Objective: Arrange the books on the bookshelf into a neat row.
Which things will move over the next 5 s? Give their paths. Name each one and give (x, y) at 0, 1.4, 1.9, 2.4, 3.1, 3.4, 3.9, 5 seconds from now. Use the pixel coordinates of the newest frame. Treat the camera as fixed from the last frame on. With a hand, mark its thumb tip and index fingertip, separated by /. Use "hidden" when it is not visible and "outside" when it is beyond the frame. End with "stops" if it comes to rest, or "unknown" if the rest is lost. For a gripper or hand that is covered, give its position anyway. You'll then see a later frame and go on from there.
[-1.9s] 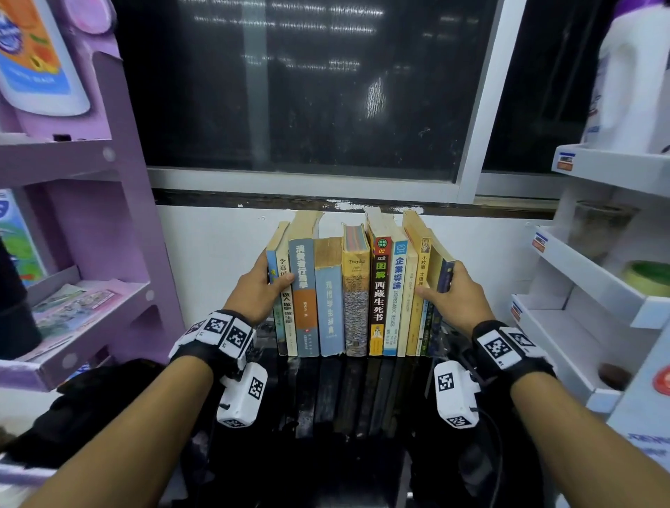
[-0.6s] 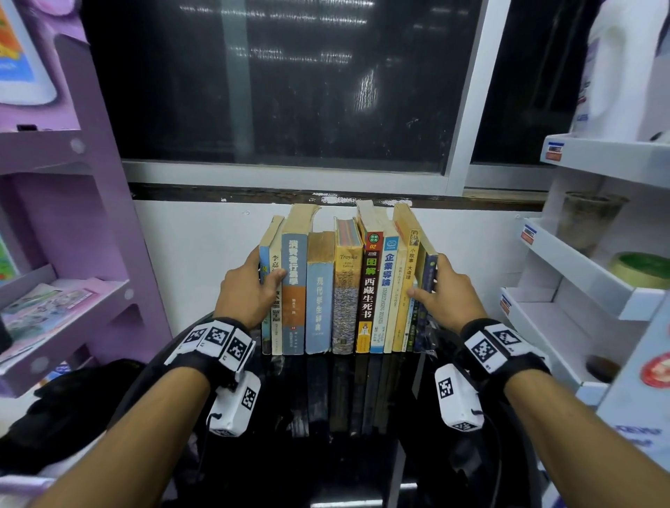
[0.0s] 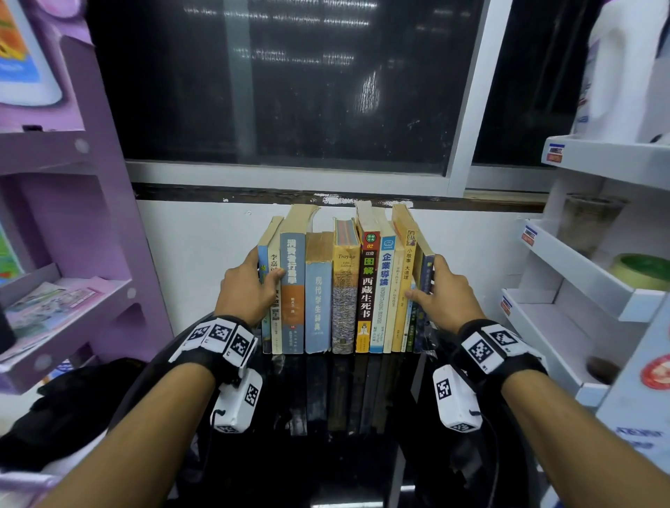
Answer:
left hand: (281, 266)/(270, 260) (260, 234)/(257, 210) (263, 225)/(270, 207) (278, 235)/(285, 215) (280, 237)/(286, 220) (279, 235)/(286, 219) (277, 234)/(283, 218) (343, 241)/(348, 215)
right hand: (406, 289)/(420, 265) (358, 281)/(359, 234) (275, 336)/(255, 299) (273, 339)/(255, 305) (278, 339)/(252, 306) (279, 335)/(253, 305) (278, 338)/(253, 304) (318, 349)/(292, 316)

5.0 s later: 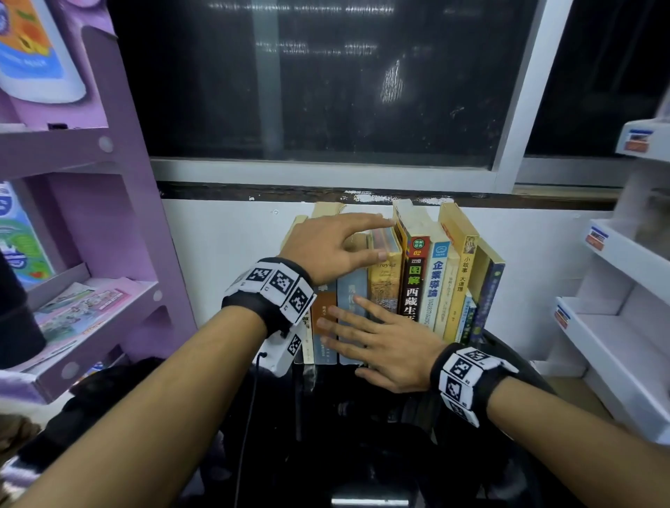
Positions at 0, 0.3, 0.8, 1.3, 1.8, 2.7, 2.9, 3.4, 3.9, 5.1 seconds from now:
left hand: (387, 249)/(392, 218) (393, 257)/(396, 236) (387, 257)/(392, 238) (383, 256)/(389, 238) (385, 251)/(388, 234) (431, 246)/(439, 220) (429, 246)/(439, 220) (425, 246)/(435, 220) (430, 248)/(437, 219) (476, 259)/(490, 220)
right hand: (355, 368)/(326, 330) (353, 365)/(324, 329) (349, 362)/(324, 321) (348, 362)/(322, 320) (360, 365)/(330, 328) (388, 343)/(367, 305) (387, 341)/(366, 304) (385, 336)/(364, 302) (391, 345)/(367, 309) (425, 356)/(398, 319)

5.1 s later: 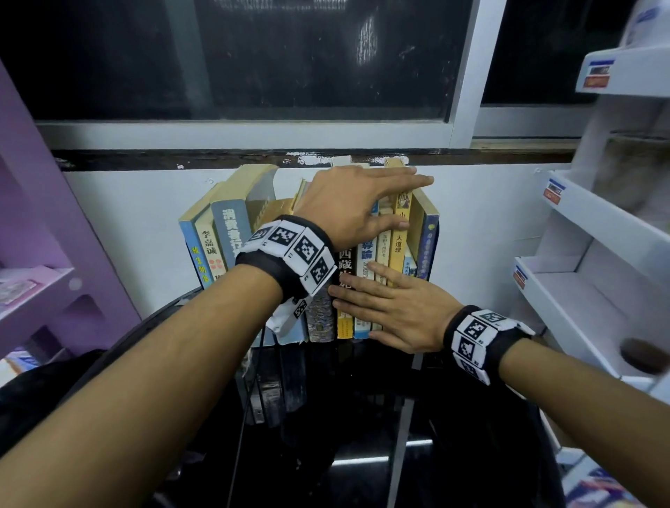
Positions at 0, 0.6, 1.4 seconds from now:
left hand: (412, 219)/(429, 173) (413, 218)/(429, 173) (396, 214)/(406, 181)

